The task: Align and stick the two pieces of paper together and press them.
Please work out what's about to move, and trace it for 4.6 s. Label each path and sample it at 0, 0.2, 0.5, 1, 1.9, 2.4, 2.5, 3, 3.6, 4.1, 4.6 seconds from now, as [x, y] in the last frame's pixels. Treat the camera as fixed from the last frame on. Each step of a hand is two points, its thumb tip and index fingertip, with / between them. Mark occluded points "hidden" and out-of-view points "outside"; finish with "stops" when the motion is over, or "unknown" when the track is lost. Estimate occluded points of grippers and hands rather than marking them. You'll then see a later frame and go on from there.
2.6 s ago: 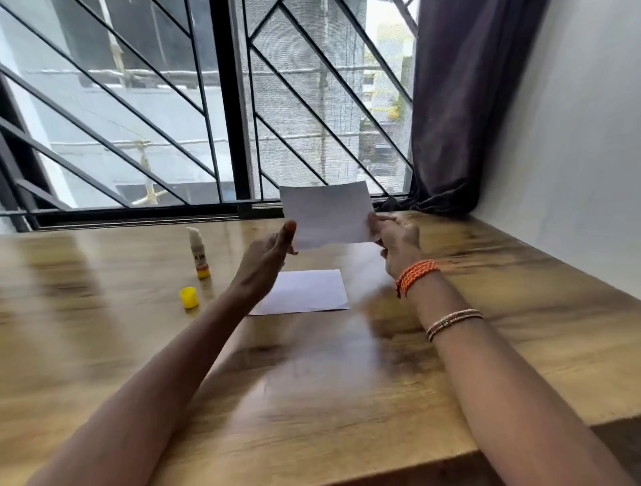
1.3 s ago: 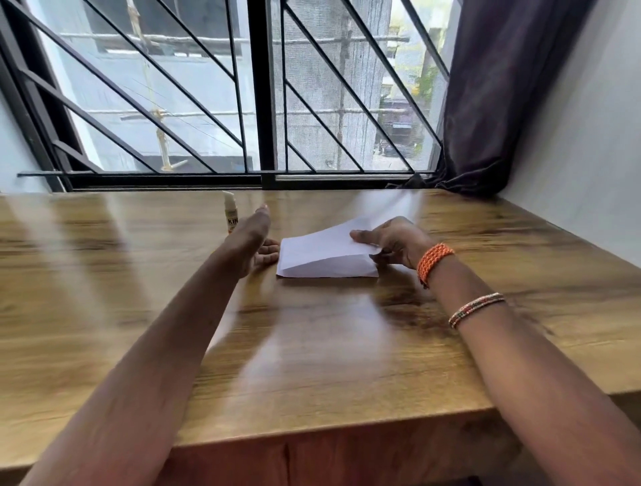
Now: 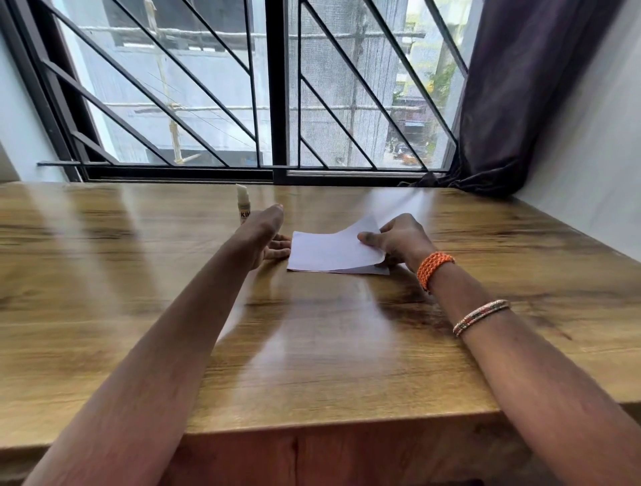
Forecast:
white paper sheet: [334, 250] [334, 250] [333, 251] [339, 253] [324, 264] [333, 254] [332, 254] [340, 254] [339, 256] [337, 249] [313, 261]
left hand: [280, 206]/[278, 223] [283, 210]/[283, 223] [292, 222]/[297, 231] [316, 255]/[305, 245] [312, 252]/[310, 234] [308, 252]/[305, 233] [310, 251]/[306, 233] [310, 251]/[306, 234] [309, 252]/[306, 233] [310, 253]/[300, 231] [299, 244]/[301, 230]
right hand: [355, 235]/[374, 238] [356, 235]/[372, 241] [357, 238]/[379, 241] [358, 240]/[380, 241] [309, 236]/[310, 237] [347, 243]/[368, 229] [345, 244]/[366, 229] [358, 277]/[378, 253] [352, 286]/[369, 259] [313, 268]/[319, 255] [303, 242]/[305, 231]

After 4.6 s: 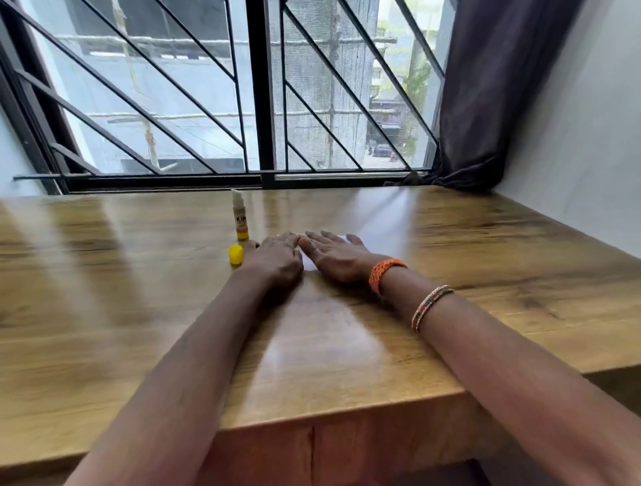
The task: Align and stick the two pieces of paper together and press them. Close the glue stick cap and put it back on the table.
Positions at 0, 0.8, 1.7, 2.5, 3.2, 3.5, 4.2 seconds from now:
white paper sheet: [311, 261] [330, 252] [325, 254] [323, 251] [421, 269] [438, 300] [438, 300]
left hand: [296, 245]/[296, 232] [292, 248]/[292, 233] [294, 232]/[289, 223] [283, 222]/[293, 221] [357, 236]/[362, 224] [380, 251]/[375, 249] [247, 216]/[235, 219]
right hand: [300, 243]/[300, 232] [327, 276]/[320, 261] [336, 236]/[324, 226] [322, 226]/[320, 221] [407, 219]/[403, 231] [405, 254]/[406, 256] [275, 233]/[266, 232]

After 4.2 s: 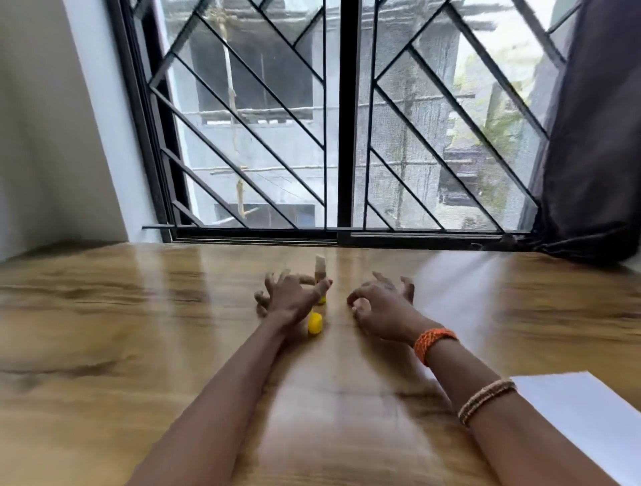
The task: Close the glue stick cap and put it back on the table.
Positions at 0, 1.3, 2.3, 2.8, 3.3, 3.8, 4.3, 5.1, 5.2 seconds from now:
glue stick: [320, 279] [332, 251] [329, 249] [327, 253] [324, 255] [327, 263] [327, 262] [330, 254] [330, 253]
left hand: [327, 280]/[314, 280] [344, 243]/[349, 259] [336, 233]/[347, 251] [338, 239]/[347, 254] [337, 240]/[340, 257] [339, 253]/[340, 260] [338, 243]/[340, 261] [337, 238]/[343, 251] [336, 240]/[343, 253]
right hand: [355, 301]/[344, 298] [357, 282]/[362, 260] [351, 264]/[364, 246] [358, 271]/[351, 250] [338, 267]/[354, 260] [333, 261]/[341, 287] [341, 271]/[357, 265] [346, 277]/[353, 254] [340, 270]/[356, 255]

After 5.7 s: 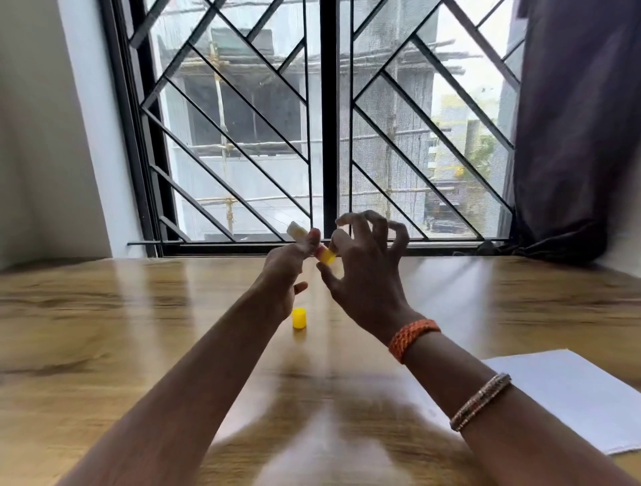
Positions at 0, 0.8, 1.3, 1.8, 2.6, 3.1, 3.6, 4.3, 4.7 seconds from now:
glue stick: [312, 245] [307, 239] [312, 247] [313, 243] [312, 239] [316, 245] [312, 244] [304, 258] [279, 272]
left hand: [319, 229]/[325, 245] [319, 226]/[325, 244] [316, 227]/[325, 246] [319, 237]/[326, 240] [317, 241]/[328, 243] [317, 232]/[328, 250] [319, 246]/[330, 243] [305, 243]/[312, 261] [292, 270]/[283, 274]
right hand: [322, 262]/[334, 249] [318, 237]/[327, 268] [335, 265]/[332, 242] [323, 238]/[326, 263] [330, 240]/[316, 260] [323, 258]/[336, 245] [323, 245]/[318, 267] [327, 278]/[332, 261] [290, 314]/[301, 306]

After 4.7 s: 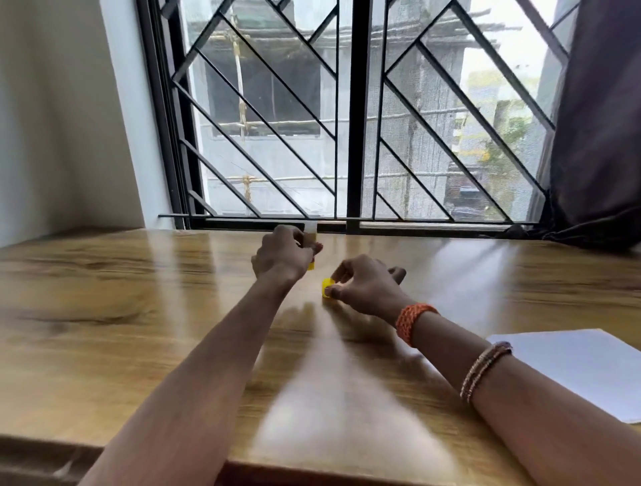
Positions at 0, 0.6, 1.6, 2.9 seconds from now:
white paper sheet: [581, 371] [581, 371] [581, 371] [508, 334]
glue stick: [311, 243] [346, 254] [398, 273] [399, 289]
yellow glue stick cap: [327, 289] [372, 251] [416, 260] [408, 266]
left hand: [323, 242]/[313, 245] [350, 256]/[355, 250] [400, 277]/[397, 278] [405, 291]/[410, 287]
right hand: [320, 284]/[330, 277] [363, 251]/[365, 243] [473, 261]/[465, 272] [456, 319]/[475, 275]

